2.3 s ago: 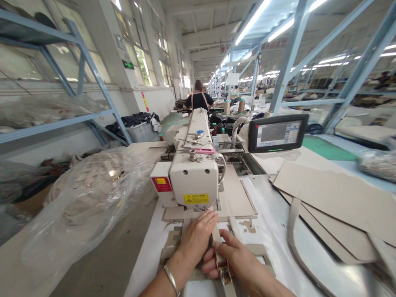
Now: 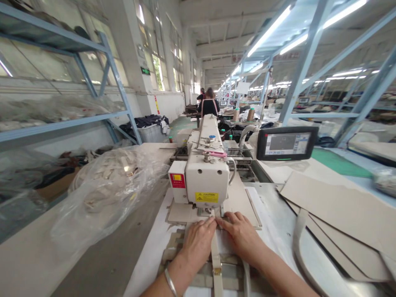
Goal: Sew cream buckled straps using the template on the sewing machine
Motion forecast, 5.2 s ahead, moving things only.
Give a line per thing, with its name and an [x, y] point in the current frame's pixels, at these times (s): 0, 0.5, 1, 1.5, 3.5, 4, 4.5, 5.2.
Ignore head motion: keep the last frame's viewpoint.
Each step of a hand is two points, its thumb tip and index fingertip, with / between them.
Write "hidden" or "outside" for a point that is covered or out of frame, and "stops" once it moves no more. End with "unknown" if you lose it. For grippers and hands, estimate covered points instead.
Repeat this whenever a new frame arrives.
cream strap with gold buckle: [216, 262] [215, 262] [210, 244] [213, 243] hidden hidden hidden hidden
beige bag panel with handle: [342, 211] [342, 211] [342, 211] [342, 211] [188, 213] [204, 211] [217, 211] [222, 210]
right hand: [230, 231]/[214, 219] [251, 252]/[237, 240] [290, 259]/[270, 243] outside/[383, 243] [213, 229]/[203, 222] [238, 230]/[229, 217] [252, 217]/[248, 205] [253, 227]/[249, 213]

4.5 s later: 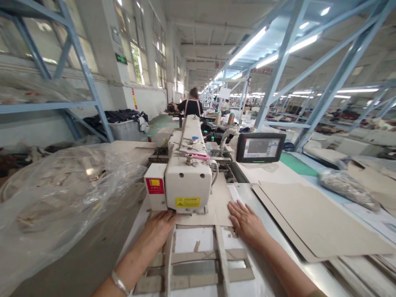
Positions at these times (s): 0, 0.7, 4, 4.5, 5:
cream strap with gold buckle: hidden hidden [109, 236] [169, 279] [216, 271]
left hand: [165, 223]/[179, 217] [169, 221]/[178, 219] [75, 271]/[95, 258] outside unknown
right hand: [232, 217]/[228, 205] [232, 227]/[229, 213] unknown

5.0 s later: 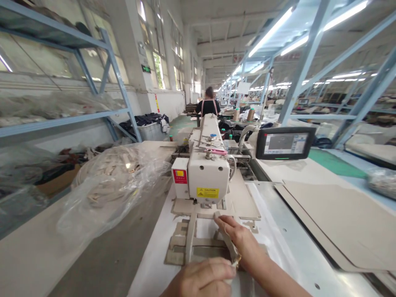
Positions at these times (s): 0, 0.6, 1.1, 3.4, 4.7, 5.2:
cream strap with gold buckle: [234, 256] [220, 235] [218, 236] [208, 239] hidden hidden
beige bag panel with handle: [343, 219] [343, 219] [343, 219] [343, 219] [367, 216] [360, 221]
right hand: [224, 239]/[213, 226] [219, 221]/[210, 210] [218, 218]/[210, 209] [214, 247]/[206, 243] [327, 251]/[321, 231] [373, 243]/[356, 228]

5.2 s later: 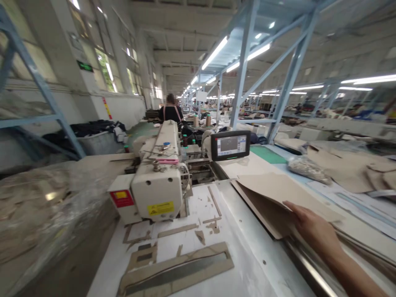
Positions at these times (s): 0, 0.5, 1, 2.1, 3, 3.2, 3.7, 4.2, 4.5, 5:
beige bag panel with handle: [282, 198] [197, 214] [172, 226] [184, 211] [180, 216] [178, 217] [181, 218] [180, 220] [181, 220] [182, 216]
right hand: [290, 212]/[281, 203] [196, 257]/[191, 256] [220, 253]/[205, 237] [209, 238]/[206, 219] [212, 226]/[209, 221] [211, 228]/[205, 217] [208, 233]/[205, 219] [204, 235]/[196, 222] [204, 236]/[195, 224] [204, 231]/[204, 216]

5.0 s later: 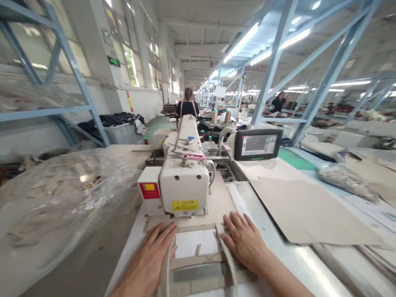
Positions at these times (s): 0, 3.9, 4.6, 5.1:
cream strap with gold buckle: hidden outside [195, 278] [196, 269]
left hand: [173, 248]/[178, 230] [41, 268]/[58, 263] [201, 253]/[203, 254] [200, 244]/[205, 246]
right hand: [223, 234]/[223, 217] [231, 236]/[229, 231] [205, 241]/[191, 227] [198, 235]/[193, 227]

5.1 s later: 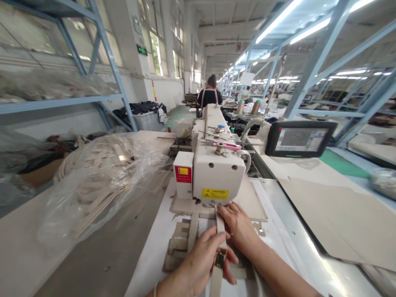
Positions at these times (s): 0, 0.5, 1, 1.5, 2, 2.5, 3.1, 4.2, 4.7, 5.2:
cream strap with gold buckle: [220, 254] [218, 257] [218, 257] [216, 263] [211, 264] [220, 263] [212, 263] hidden hidden hidden
beige bag panel with handle: [343, 216] [343, 216] [343, 216] [343, 216] [343, 216] [343, 216] [343, 216] [373, 225] [318, 210] [224, 205]
left hand: [229, 233]/[230, 236] [229, 234]/[228, 235] [228, 236]/[227, 236] [228, 241]/[225, 240] [220, 251]/[214, 238] [221, 276]/[226, 251] [207, 261]/[222, 251] unknown
right hand: [222, 224]/[216, 215] [221, 221]/[216, 209] [218, 222]/[214, 205] [220, 230]/[215, 215] [219, 226]/[213, 214] [222, 229]/[214, 216] [237, 258]/[227, 237] [366, 253]/[346, 240] [293, 233]/[276, 218] [204, 225]/[198, 225]

